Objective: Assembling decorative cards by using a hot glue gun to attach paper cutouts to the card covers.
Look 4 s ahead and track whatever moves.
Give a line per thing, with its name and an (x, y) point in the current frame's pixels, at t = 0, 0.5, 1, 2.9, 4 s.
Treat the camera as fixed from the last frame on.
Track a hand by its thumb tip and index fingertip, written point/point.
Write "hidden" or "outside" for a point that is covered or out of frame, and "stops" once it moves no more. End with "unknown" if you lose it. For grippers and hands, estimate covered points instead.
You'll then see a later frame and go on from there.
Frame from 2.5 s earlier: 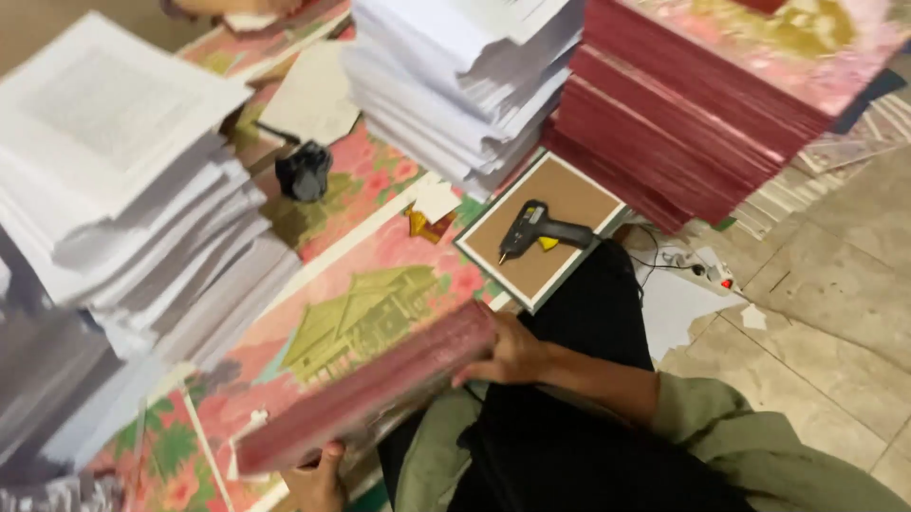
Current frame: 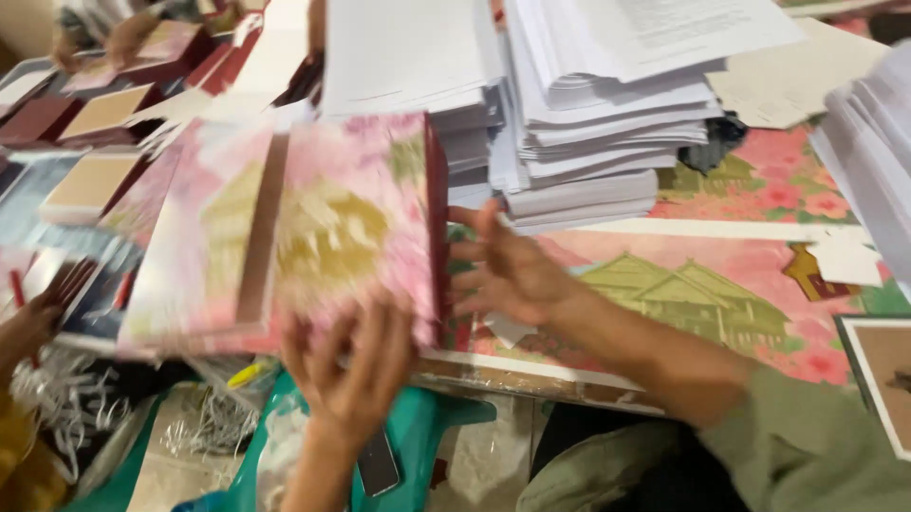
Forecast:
stack of pink cards with maroon edges: (292, 235) (625, 363) (691, 328) (664, 194) (650, 196)
stack of pink cards with maroon edges: hidden (252, 215) (252, 215) (252, 215) (313, 190)
left hand: (408, 321)/(408, 301) (403, 369)/(392, 341) unknown
right hand: (480, 220)/(445, 228) (768, 376)/(747, 310) (853, 381)/(831, 287) (735, 254)/(727, 258) (680, 256)/(699, 209)

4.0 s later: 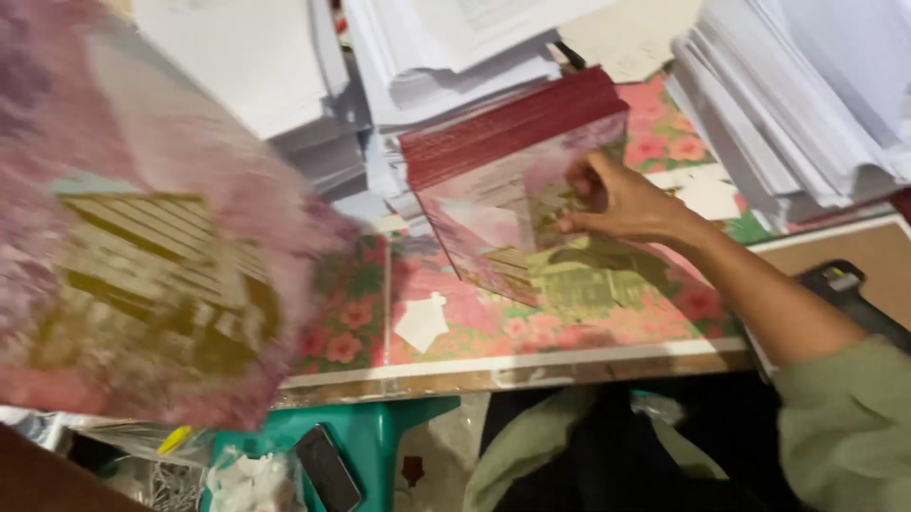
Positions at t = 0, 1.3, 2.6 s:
stack of pink cards with maroon edges: (515, 178) (519, 128) (519, 128)
stack of pink cards with maroon edges: (157, 242) (538, 196) (512, 195)
black hot glue gun: (840, 289) (840, 289) (876, 256)
left hand: (32, 231)/outside (498, 252)/(425, 240) (801, 364)/(744, 282)
right hand: (560, 230)/(572, 179) (611, 190)/(658, 141) (839, 286)/outside

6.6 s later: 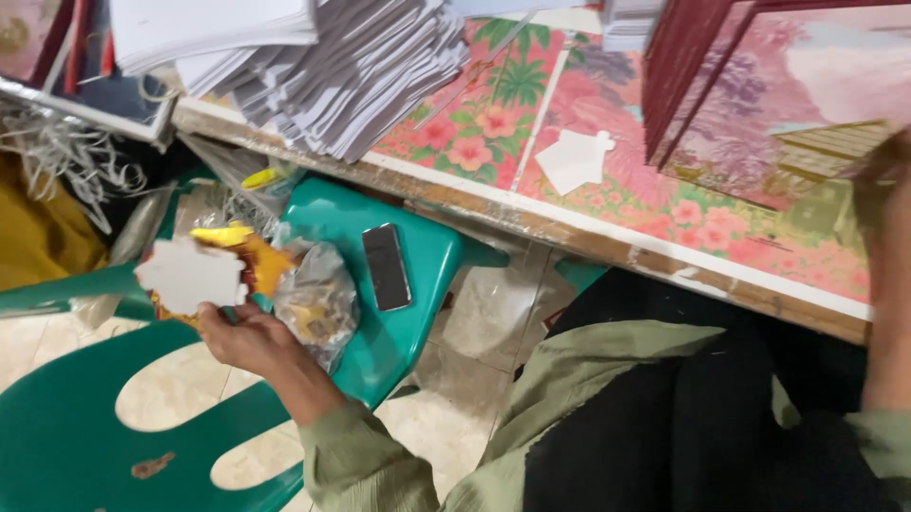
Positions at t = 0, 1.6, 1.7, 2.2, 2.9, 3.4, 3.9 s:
stack of pink cards with maroon edges: (783, 92) (783, 92) (783, 92) (783, 92) (857, 11) (822, 62) (822, 62)
bunch of house-shaped paper cutouts: (206, 273) (529, 92) stops
pink gatefold card with gold house: hidden (898, 187) (882, 208) (774, 282) (767, 284) (778, 285) (764, 266)
right hand: (872, 146)/(897, 131) outside outside outside (881, 134)/outside outside outside

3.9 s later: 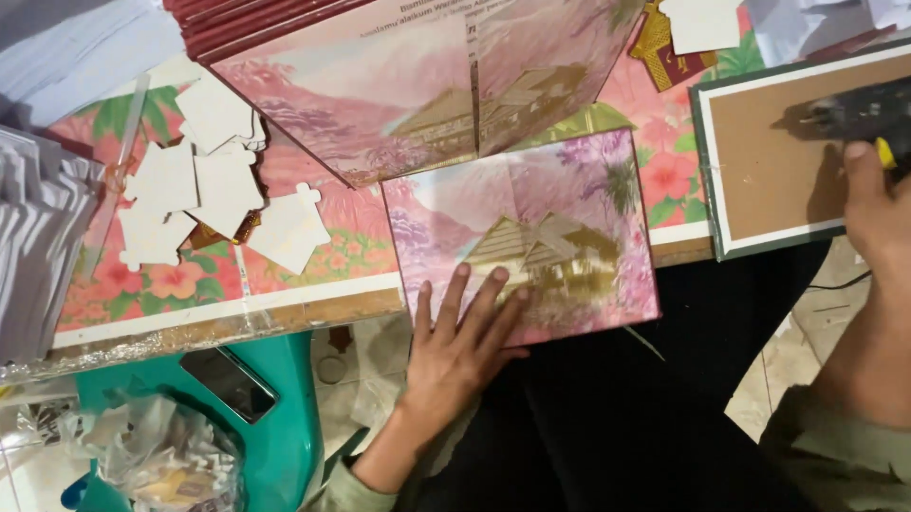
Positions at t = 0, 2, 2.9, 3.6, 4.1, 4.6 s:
black hot glue gun: (868, 121) (801, 145) (795, 115) (795, 115) (795, 115) (824, 140)
pink gatefold card with gold house: hidden hidden (434, 89) (464, 72) (547, 209) (530, 240)
gold house cutout with white back: (289, 229) (282, 241) (524, 256) (528, 251) hidden hidden
left hand: (528, 349)/(525, 292) (274, 268)/(272, 260) (512, 314)/(505, 253) (507, 304)/(505, 248) (497, 376)/(479, 334) (502, 363)/(517, 312)
right hand: (855, 143)/(880, 140) (812, 199)/(786, 187) (552, 249)/(549, 237) (543, 63)/outside (653, 231)/(668, 197) (804, 173)/(866, 126)

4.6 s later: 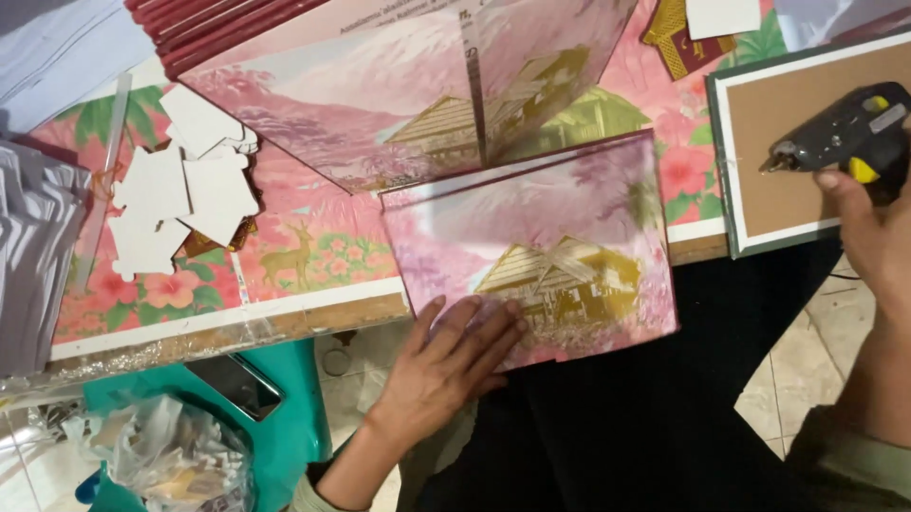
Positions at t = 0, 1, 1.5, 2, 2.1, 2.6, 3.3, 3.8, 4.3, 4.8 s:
black hot glue gun: (847, 139) (568, 205) (758, 158) (836, 142) (855, 139) stops
pink gatefold card with gold house: hidden hidden hidden hidden hidden hidden (434, 82) (434, 82) (434, 82) (535, 23)
gold house cutout with white back: hidden hidden (218, 180) (142, 186) (118, 200) (174, 204) (568, 259) (542, 275) stops
left hand: (508, 374)/(523, 325) (514, 354)/(514, 313) (257, 222)/(194, 189) (132, 213)/(141, 208) (106, 240)/(93, 229) (195, 174)/(176, 190) (543, 333)/(486, 255) (544, 379)/(538, 287) (548, 385)/(541, 278) (556, 381)/(540, 283)
right hand: (824, 172)/(893, 123) (607, 217)/(611, 182) (782, 201)/(787, 186) (736, 201)/(799, 145) (610, 274)/(617, 216) (566, 279)/(561, 237) (611, 254)/(609, 230) (573, 268)/(564, 251) (595, 187)/(601, 159) outside

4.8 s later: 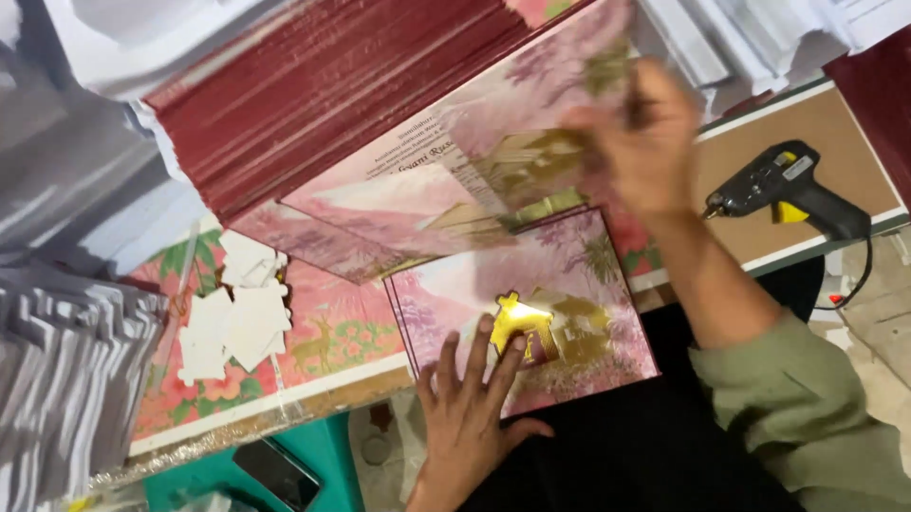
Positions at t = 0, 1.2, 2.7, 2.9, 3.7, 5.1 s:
black hot glue gun: (783, 185) (537, 301) hidden (746, 186) (772, 196) (772, 196)
pink gatefold card with gold house: (463, 156) (508, 317) stops
gold house cutout with white back: hidden (251, 322) (253, 316) (224, 311) (524, 407) (531, 427)
left hand: (556, 431)/(520, 340) (522, 411)/(517, 379) (266, 330)/(252, 321) (215, 320)/(221, 318) (510, 419)/(511, 381) (547, 437)/(522, 417)
right hand: (567, 111)/(594, 99) (563, 317)/(568, 272) unknown

